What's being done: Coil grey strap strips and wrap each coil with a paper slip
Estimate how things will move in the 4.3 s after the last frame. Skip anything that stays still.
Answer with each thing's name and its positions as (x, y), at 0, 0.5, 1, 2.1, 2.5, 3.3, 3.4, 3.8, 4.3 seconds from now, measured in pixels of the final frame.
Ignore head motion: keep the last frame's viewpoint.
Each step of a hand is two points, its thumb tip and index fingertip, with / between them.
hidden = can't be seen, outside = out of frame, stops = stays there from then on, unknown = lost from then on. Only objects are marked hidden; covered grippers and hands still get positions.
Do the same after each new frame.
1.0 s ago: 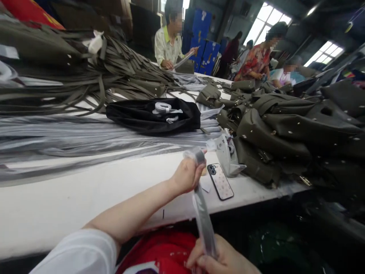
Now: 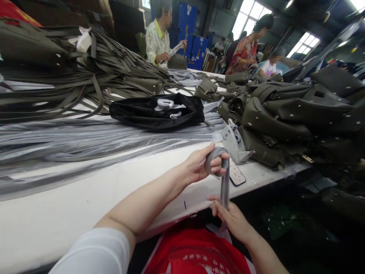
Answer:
grey strap in clear sleeve: (218, 164) (239, 184) (220, 164) (227, 186) (198, 216) (198, 235) (197, 232) (198, 227) (197, 228)
left hand: (217, 144)/(227, 160) (238, 175)/(228, 199) (216, 146)/(228, 160) (226, 167)/(236, 186) (200, 197)/(202, 192) (200, 211)/(205, 215) (197, 209)/(202, 214) (196, 205)/(201, 211) (197, 204)/(201, 210)
right hand: (216, 203)/(209, 203) (261, 193)/(254, 190) (226, 205)/(220, 206) (233, 191)/(220, 187) (198, 216)/(194, 211) (206, 203)/(203, 201) (211, 181)/(209, 178) (212, 173)/(210, 172) (212, 175)/(210, 173)

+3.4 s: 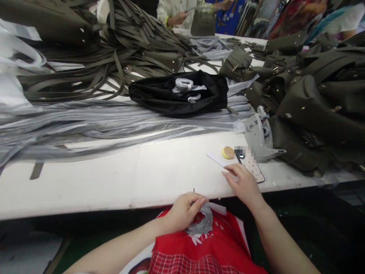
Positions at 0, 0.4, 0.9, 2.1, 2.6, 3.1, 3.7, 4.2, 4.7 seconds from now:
grey strap in clear sleeve: (201, 220) (202, 216) (202, 217) (202, 215) (202, 215) (201, 215) (205, 217) (207, 230) (213, 226)
white paper slip: (217, 161) (216, 158) (215, 159) (204, 168) (204, 168) (207, 177) (235, 230) (233, 225) (231, 221)
left hand: (204, 200)/(208, 205) (204, 197)/(208, 202) (204, 196)/(208, 201) (204, 196)/(209, 198) (204, 196)/(208, 199) (203, 196)/(207, 198) (212, 197)/(216, 204) (216, 202)/(219, 210) (222, 212)/(217, 222)
right hand: (223, 176)/(222, 172) (225, 167)/(223, 165) (225, 169)/(223, 167) (217, 174)/(217, 174) (217, 174)/(218, 172) (218, 175)/(219, 176) (239, 222)/(248, 232) (216, 217)/(220, 223) (222, 202)/(223, 209)

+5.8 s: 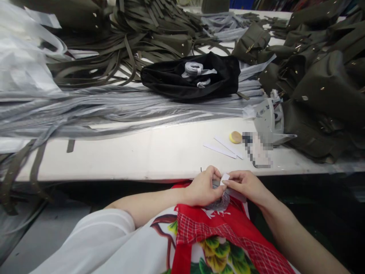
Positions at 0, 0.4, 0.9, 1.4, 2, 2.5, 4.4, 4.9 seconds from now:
grey strap in clear sleeve: (220, 198) (217, 194) (219, 170) (222, 159) (225, 171) (224, 165) (203, 78) (194, 78)
white paper slip: (225, 180) (221, 182) (226, 166) (224, 158) (229, 167) (228, 163) (209, 71) hidden
left hand: (225, 187)/(220, 179) (225, 190)/(219, 182) (231, 163)/(227, 163) (231, 157)/(226, 158) (235, 166)/(230, 165) (234, 162)/(229, 161) (207, 89)/(206, 79) (179, 107)/(181, 107)
right hand: (222, 184)/(224, 185) (222, 182)/(223, 186) (232, 179)/(232, 160) (281, 145)/(282, 136) (285, 131)/(282, 137) (278, 149)/(279, 155) unknown

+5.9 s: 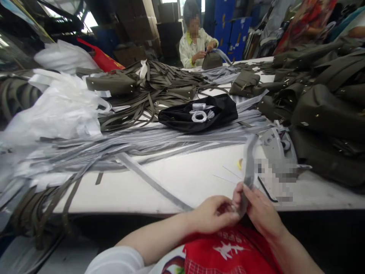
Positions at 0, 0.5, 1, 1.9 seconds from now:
grey strap in clear sleeve: (191, 210) (274, 212) (250, 205) (241, 220)
left hand: (240, 218)/(238, 214) (204, 143)/(212, 149) (266, 231)/(272, 250) (235, 207)/(233, 193)
right hand: (241, 188)/(234, 194) (306, 259)/(311, 259) (256, 211)/(248, 202) (253, 227)/(259, 247)

